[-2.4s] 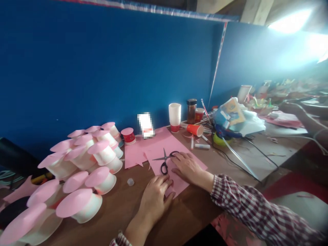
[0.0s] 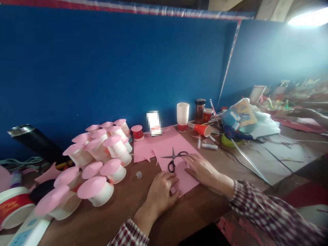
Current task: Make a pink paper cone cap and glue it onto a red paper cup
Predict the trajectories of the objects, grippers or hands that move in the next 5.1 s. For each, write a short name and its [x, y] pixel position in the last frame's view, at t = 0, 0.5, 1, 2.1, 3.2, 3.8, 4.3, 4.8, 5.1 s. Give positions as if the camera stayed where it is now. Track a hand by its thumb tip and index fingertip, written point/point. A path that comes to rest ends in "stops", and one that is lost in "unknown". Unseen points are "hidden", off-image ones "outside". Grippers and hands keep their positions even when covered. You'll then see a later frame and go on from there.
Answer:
black-handled scissors: [174, 158] [184, 157] [198, 162] stops
pink paper sheet with round cutout: [178, 164] [178, 164] [180, 165] [184, 181] [184, 181] [184, 181] [184, 181] [184, 181] [183, 194]
blue hot glue gun: [237, 135] [237, 135] [237, 135] [233, 130] [246, 132] [274, 155] [263, 151] stops
yellow-green tape roll: [228, 142] [228, 142] [228, 142] [228, 142] [228, 142] [228, 142] [228, 140] [217, 141] [192, 147]
left hand: [181, 192]/[180, 181] [181, 193]/[180, 181] [183, 200]/[183, 186] [175, 181]/[169, 190] [176, 181]/[170, 190] [176, 181]/[171, 190] [176, 182]/[171, 190] [180, 187]/[177, 191] [179, 187]/[174, 194]
right hand: [187, 167]/[182, 158] [195, 159]/[191, 159] unknown

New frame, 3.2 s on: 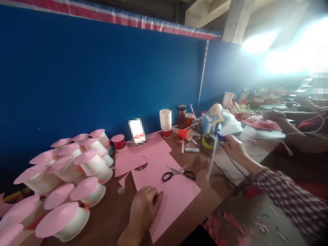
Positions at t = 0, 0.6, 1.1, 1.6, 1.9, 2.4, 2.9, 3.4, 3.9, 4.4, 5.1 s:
black-handled scissors: [179, 173] [179, 173] [179, 173] [179, 173] [179, 173] [179, 173] [179, 173] [179, 173] [179, 173] [179, 173] [178, 191]
pink paper sheet with round cutout: [167, 191] [167, 191] [167, 191] [167, 191] [166, 207] [163, 204] [160, 205] [160, 204] [162, 206] stops
blue hot glue gun: [220, 135] [243, 153] [235, 150] stops
yellow-green tape roll: [208, 142] [208, 142] [207, 143] [198, 145] [175, 154] [163, 158] [158, 166] [169, 153] [157, 169] stops
left hand: [160, 192]/[155, 202] [161, 192]/[156, 202] [161, 193]/[156, 203] [165, 198]/[161, 202] [164, 198]/[159, 207] [164, 208]/[163, 195] [162, 211]/[160, 199] [162, 212]/[160, 201] [165, 215]/[158, 212] [165, 221]/[161, 214] [162, 224]/[161, 214]
right hand: [222, 142]/[222, 138] [247, 158]/[247, 157] [214, 148]/[214, 144] [202, 152]/[201, 150] [185, 153]/[185, 156] [168, 158]/[170, 162] [160, 172]/[154, 166] [169, 161]/[166, 155] [158, 176]/[154, 171] [159, 176]/[155, 171] [181, 209]/[181, 212]

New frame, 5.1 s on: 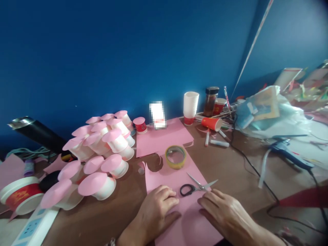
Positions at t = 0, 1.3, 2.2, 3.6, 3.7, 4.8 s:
black-handled scissors: [202, 189] [219, 175] stops
pink paper sheet with round cutout: [186, 202] [176, 204] [180, 211] [184, 204] stops
yellow-green tape roll: [176, 157] [176, 157] [181, 162] [180, 158] stops
left hand: [180, 213]/[180, 204] [176, 169]/[181, 162] [180, 174]/[184, 174] [183, 180]/[187, 167] stops
right hand: [203, 206]/[202, 208] [190, 221]/[180, 204] [196, 244]/[183, 218] [194, 243]/[183, 217] [195, 239]/[185, 214] [212, 135]/[210, 135]

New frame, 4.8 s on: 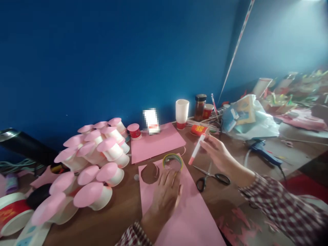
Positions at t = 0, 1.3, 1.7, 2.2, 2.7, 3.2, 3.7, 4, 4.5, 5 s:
white marker pen: [198, 147] [190, 210] [187, 210] outside [226, 182] [188, 197] [199, 153] [199, 148] [198, 146] [186, 143]
small orange marker cap: [191, 161] [176, 222] [172, 222] outside [125, 229] [179, 207] [190, 178] [194, 167] [199, 154] hidden
left hand: [176, 184]/[181, 172] [180, 226]/[173, 234] [182, 228]/[171, 234] outside [134, 227]/[128, 245] [185, 211]/[188, 216] [185, 211]/[185, 209] [171, 178]/[173, 174] [175, 175]/[176, 177] [172, 175]/[175, 176]
right hand: [201, 141]/[199, 140] [200, 218]/[196, 205] [196, 210]/[200, 205] outside [225, 189]/[226, 192] [178, 212]/[173, 214] [197, 156]/[201, 158] [198, 151]/[199, 150] [200, 147]/[196, 144] [181, 154]/[176, 140]

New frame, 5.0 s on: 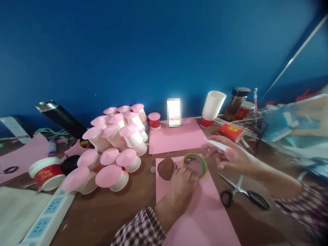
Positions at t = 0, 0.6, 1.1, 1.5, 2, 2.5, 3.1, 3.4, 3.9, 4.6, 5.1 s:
white marker pen: [219, 146] [182, 140] [175, 149] [173, 154] [175, 150] [181, 145] [196, 144] [207, 147] [220, 164] [230, 191] [195, 225]
right hand: [215, 160]/[208, 140] [178, 140]/[181, 142] [172, 150]/[178, 154] [171, 157]/[176, 158] [172, 155]/[177, 157] [178, 147]/[183, 151] [193, 144]/[196, 147] [203, 147]/[204, 149] [216, 162]/[216, 167] [226, 191]/[223, 191] [195, 238]/[192, 219]

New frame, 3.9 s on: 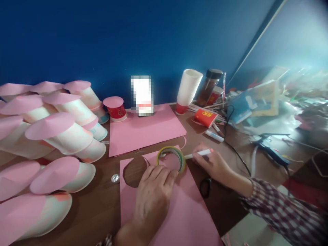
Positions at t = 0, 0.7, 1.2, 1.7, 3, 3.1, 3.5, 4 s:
yellow-green tape roll: [171, 161] [173, 164] [177, 169] [175, 173] [169, 168] [169, 169] [168, 172] [168, 169]
white marker pen: [199, 154] [212, 186] outside [163, 211] [140, 157] [139, 157] [142, 167] [141, 162]
left hand: [170, 178]/[177, 173] [173, 178]/[177, 173] [176, 180]/[174, 177] [175, 182]/[176, 177] [186, 195]/[185, 178] [186, 195]/[186, 179] [187, 196]/[184, 177] [184, 191]/[179, 180]
right hand: [194, 154]/[195, 159] [208, 188]/[204, 188] outside/[172, 239] [165, 216]/[161, 204] [135, 162]/[149, 164] [136, 164]/[148, 165] [139, 172]/[150, 172] [140, 168]/[149, 166]

